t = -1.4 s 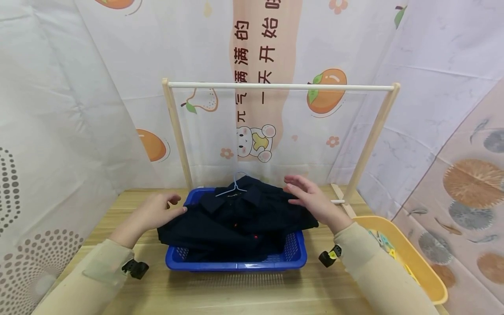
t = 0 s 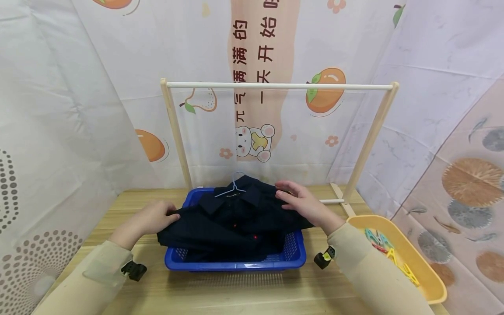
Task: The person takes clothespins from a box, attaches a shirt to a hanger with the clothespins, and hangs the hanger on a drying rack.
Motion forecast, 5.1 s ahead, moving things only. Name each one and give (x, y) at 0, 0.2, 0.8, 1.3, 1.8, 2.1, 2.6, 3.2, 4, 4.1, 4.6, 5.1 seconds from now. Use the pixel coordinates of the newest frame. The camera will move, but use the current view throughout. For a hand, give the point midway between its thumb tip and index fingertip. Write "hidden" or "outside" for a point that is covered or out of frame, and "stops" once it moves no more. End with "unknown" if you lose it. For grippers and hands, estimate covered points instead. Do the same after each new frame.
light blue wire hanger: (235, 190) (235, 190) (235, 190) (235, 190) (234, 190) (234, 190) (234, 189) (235, 185) (242, 181) (243, 181) (245, 179) (249, 176)
left hand: (174, 219) (173, 221) (172, 222) (173, 221) (174, 221) (172, 221) (172, 219) (172, 213) (174, 204) stops

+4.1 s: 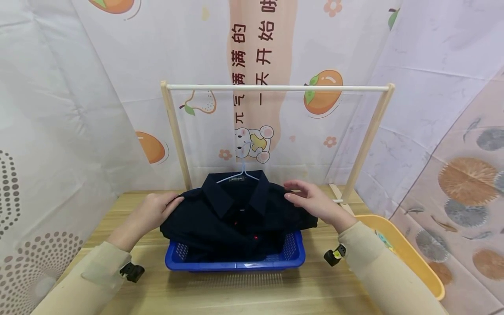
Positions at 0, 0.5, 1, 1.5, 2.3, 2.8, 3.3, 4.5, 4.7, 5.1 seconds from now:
dark navy shirt: (237, 218) (237, 218) (238, 216) (240, 213) (242, 211) (245, 210) (244, 210) (244, 205) stops
light blue wire hanger: (242, 181) (245, 179) (248, 176) (251, 170) (259, 167) (264, 167) (264, 166) (260, 155) stops
left hand: (175, 204) (176, 202) (174, 202) (174, 199) (185, 193) (189, 194) (190, 192) (187, 186) stops
right hand: (284, 191) (286, 188) (293, 183) (302, 181) (322, 178) (336, 179) (351, 179) (374, 183) (374, 185) (374, 193)

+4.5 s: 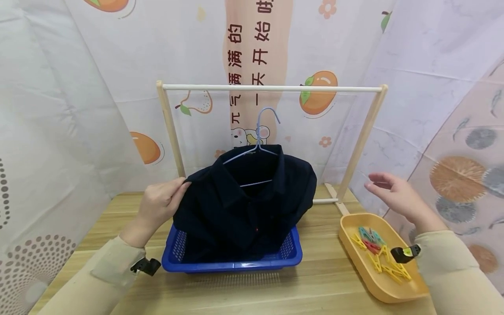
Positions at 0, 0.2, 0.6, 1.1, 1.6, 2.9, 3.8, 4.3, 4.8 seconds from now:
right hand: (369, 182) (369, 184) (369, 192) (365, 201) (359, 212) (352, 232) (352, 241) (353, 242) (356, 244)

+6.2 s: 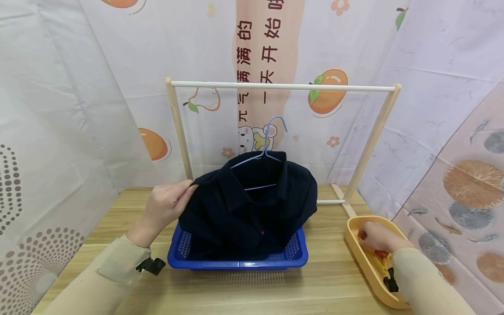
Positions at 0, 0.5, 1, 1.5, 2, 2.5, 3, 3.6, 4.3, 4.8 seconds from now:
yellow clothespin: hidden hidden (361, 234) (361, 231) (362, 226) (362, 219) (361, 213) (356, 204) (348, 200) (342, 197)
right hand: (363, 246) (363, 247) (362, 243) (362, 238) (362, 232) (362, 227) (359, 219) (354, 208) (348, 204) (341, 202)

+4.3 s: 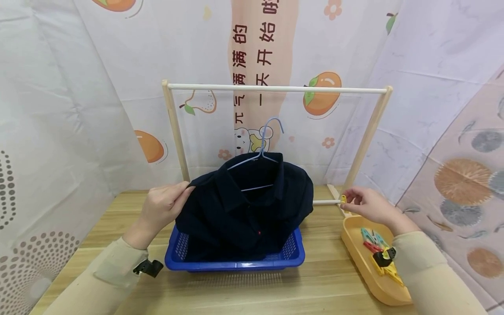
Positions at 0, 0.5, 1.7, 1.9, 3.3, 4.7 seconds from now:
yellow clothespin: (343, 199) (337, 197) (315, 193) (312, 192) (294, 193) (276, 187)
right hand: (343, 204) (337, 201) (314, 197) (311, 196) (293, 195) (274, 189)

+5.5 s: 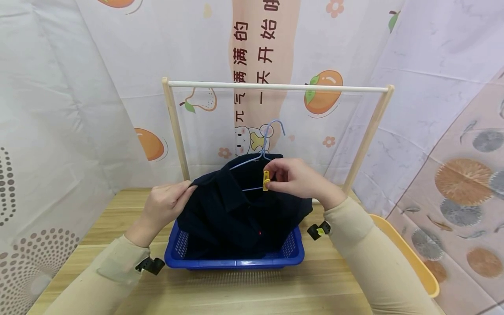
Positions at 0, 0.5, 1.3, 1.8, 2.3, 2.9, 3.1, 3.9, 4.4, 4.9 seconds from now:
yellow clothespin: (266, 180) (257, 179) (246, 175) (243, 175) (238, 172) (229, 171) (222, 172) (209, 172) stops
right hand: (264, 182) (257, 182) (246, 178) (245, 178) (241, 176) (231, 174) (224, 175) (211, 175) (208, 177) (209, 172)

